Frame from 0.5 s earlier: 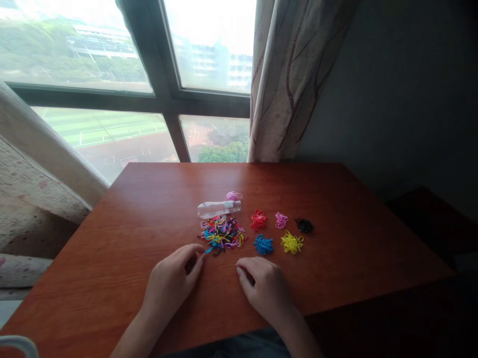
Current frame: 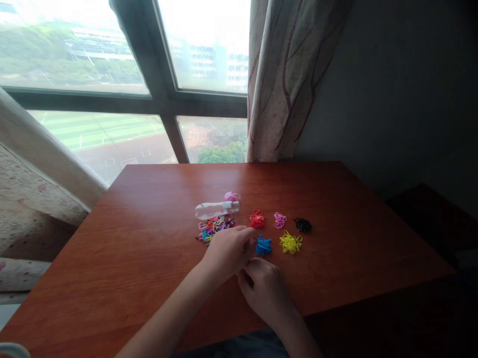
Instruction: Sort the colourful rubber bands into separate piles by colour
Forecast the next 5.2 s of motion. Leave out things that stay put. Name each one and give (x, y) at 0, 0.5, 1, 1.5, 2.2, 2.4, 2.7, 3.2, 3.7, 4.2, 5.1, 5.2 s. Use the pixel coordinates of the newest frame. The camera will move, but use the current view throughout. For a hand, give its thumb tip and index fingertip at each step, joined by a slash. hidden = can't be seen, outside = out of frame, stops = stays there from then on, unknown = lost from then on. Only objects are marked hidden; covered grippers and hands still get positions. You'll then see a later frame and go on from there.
black rubber band: (214, 254) (214, 254) (214, 254) (221, 260) (263, 245) (304, 229) (313, 228) (311, 223) hidden hidden hidden hidden
pink rubber band: hidden hidden hidden hidden hidden hidden hidden hidden hidden hidden (224, 242) (237, 237)
left hand: (252, 243)/(255, 245) (242, 244)/(246, 247) (208, 260)/(209, 256) (211, 265)/(216, 266) (210, 265)/(214, 267) (211, 264)/(215, 265) (210, 264)/(214, 265) (210, 264)/(214, 265) (210, 263)/(214, 263) (218, 252)/(223, 250) (222, 245)/(225, 246) (231, 238)/(233, 241)
right hand: (244, 270)/(242, 279) (243, 270)/(237, 276) (242, 270)/(236, 274) (233, 267)/(226, 260) (269, 247)/(266, 247) (308, 231)/(307, 231) (317, 228)/(316, 229) (317, 228)/(316, 229) (248, 255)/(243, 255) (237, 269)/(231, 272) stops

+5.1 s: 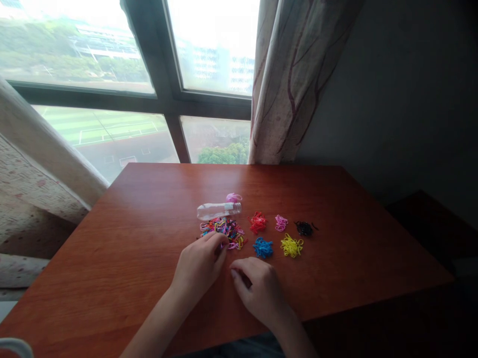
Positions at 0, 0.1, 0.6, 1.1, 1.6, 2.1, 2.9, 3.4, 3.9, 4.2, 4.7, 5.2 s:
pink rubber band: (225, 244) (239, 238) (282, 220) hidden hidden hidden hidden hidden hidden hidden hidden hidden
black rubber band: hidden hidden hidden hidden (230, 249) (229, 250) (315, 232) (315, 227) (311, 228) hidden hidden hidden
left hand: (223, 246)/(226, 247) (232, 240)/(234, 242) (276, 220)/(277, 222) (230, 239)/(231, 241) (210, 257)/(213, 256) (211, 258)/(213, 260) (210, 258)/(214, 260) (210, 258)/(213, 259) (209, 258)/(214, 259) (210, 259)/(215, 261) (211, 255)/(212, 246) (214, 256)/(214, 253)
right hand: (236, 272)/(230, 275) (237, 272)/(229, 275) (238, 271)/(229, 272) (238, 269)/(231, 271) (238, 260)/(232, 257) (234, 253)/(230, 255) (320, 237)/(320, 238) (321, 230)/(318, 228) (318, 230)/(314, 229) (311, 234)/(306, 230) (244, 271)/(233, 267) (244, 271)/(233, 269)

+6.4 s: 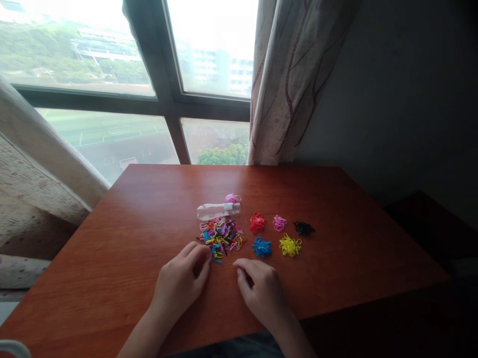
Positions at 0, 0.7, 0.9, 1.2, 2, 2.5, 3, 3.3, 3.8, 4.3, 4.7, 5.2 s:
blue rubber band: (217, 262) (217, 259) (217, 257) (243, 248) hidden hidden hidden hidden hidden hidden hidden hidden
black rubber band: hidden hidden hidden hidden hidden hidden (229, 251) (232, 254) (312, 233) (310, 232) hidden hidden
left hand: (209, 258)/(210, 258) (212, 260)/(213, 261) (211, 259)/(213, 260) (233, 248)/(235, 251) (218, 249)/(221, 250) (208, 261)/(212, 262) (209, 261)/(211, 262) (208, 261)/(211, 263) (208, 261)/(211, 263) (208, 262)/(211, 263) (208, 260)/(211, 261) (212, 259)/(208, 260)
right hand: (243, 271)/(233, 268) (243, 270)/(233, 268) (243, 270)/(233, 268) (242, 273)/(233, 274) (242, 271)/(232, 271) (236, 263)/(232, 263) (235, 255)/(230, 256) (238, 259)/(233, 261) (316, 236)/(316, 237) (315, 233)/(314, 234) (262, 259)/(255, 259) (245, 269)/(237, 271)

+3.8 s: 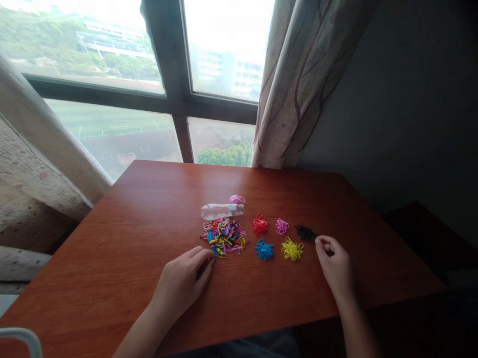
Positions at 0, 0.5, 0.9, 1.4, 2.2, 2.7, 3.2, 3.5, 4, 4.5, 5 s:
blue rubber band: hidden hidden hidden hidden (212, 247) (211, 250) (259, 244) (262, 244) hidden hidden hidden
left hand: (211, 261)/(213, 263) (210, 262)/(214, 263) (211, 259)/(213, 261) (214, 258)/(210, 260) (206, 252)/(206, 243) (206, 254)/(207, 252) (255, 246)/(258, 247) (257, 245)/(256, 250) (251, 245)/(250, 250) (236, 242)/(237, 246) (209, 256)/(211, 257)
right hand: (317, 241)/(317, 242) (317, 238)/(316, 238) (265, 261)/(258, 261) (247, 271)/(239, 272) (246, 271)/(239, 273) (247, 271)/(239, 273) (248, 273)/(245, 281) (248, 273)/(245, 281) (247, 272)/(242, 278) (246, 272)/(239, 274) (231, 263)/(227, 258)

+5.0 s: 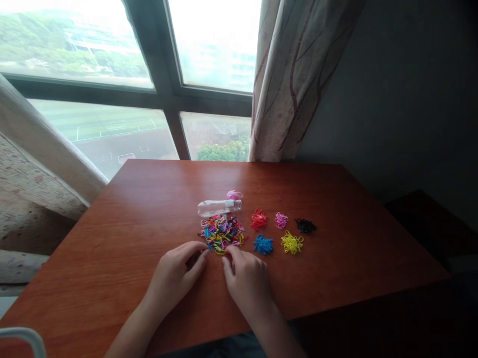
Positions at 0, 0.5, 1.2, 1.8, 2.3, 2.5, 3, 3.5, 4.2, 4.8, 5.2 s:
yellow rubber band: (220, 252) (222, 259) (299, 246) hidden hidden hidden hidden hidden hidden hidden hidden
blue rubber band: hidden hidden hidden hidden hidden hidden hidden hidden (205, 241) (206, 252) (256, 238)
left hand: (207, 254)/(209, 254) (208, 255)/(210, 255) (208, 255)/(210, 256) (209, 255)/(211, 256) (209, 257)/(210, 257) (210, 256)/(211, 256) (214, 256)/(211, 256) (213, 254)/(211, 256) (201, 249)/(202, 240) (201, 255)/(201, 255) (248, 240)/(251, 243)
right hand: (229, 260)/(225, 255) (232, 262)/(228, 267) (305, 248)/(304, 250) (277, 255)/(273, 259) (240, 265)/(236, 271) (240, 267)/(236, 273) (240, 268)/(236, 274) (240, 268)/(235, 273) (240, 266)/(235, 273) (240, 266)/(235, 273) (239, 270)/(237, 277)

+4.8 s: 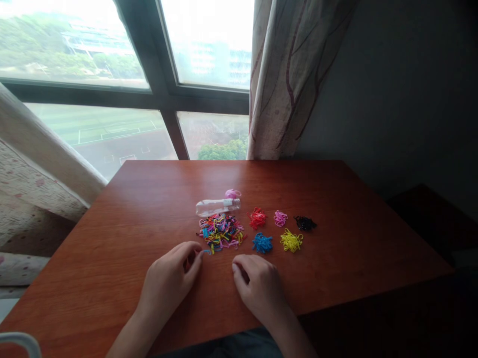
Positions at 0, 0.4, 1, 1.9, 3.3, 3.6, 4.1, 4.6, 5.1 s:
blue rubber band: (205, 252) (255, 236) hidden hidden hidden hidden hidden hidden hidden
yellow rubber band: hidden hidden hidden (213, 249) (211, 253) (218, 256) stops
pink rubber band: hidden hidden hidden hidden hidden hidden hidden (215, 252) (263, 248)
left hand: (200, 255)/(200, 255) (247, 239)/(250, 242) (234, 241)/(238, 243) (209, 256)/(211, 256) (204, 253)/(206, 251) (210, 257)/(212, 254) (210, 260)/(214, 257) (208, 256)/(211, 254) (209, 256)/(212, 256)
right hand: (239, 266)/(235, 272) (239, 269)/(236, 277) (239, 268)/(235, 275) (240, 252)/(237, 252) (221, 257)/(217, 259) (229, 258)/(225, 260) (227, 261)/(223, 259) (223, 258)/(219, 262) (263, 249)/(258, 248)

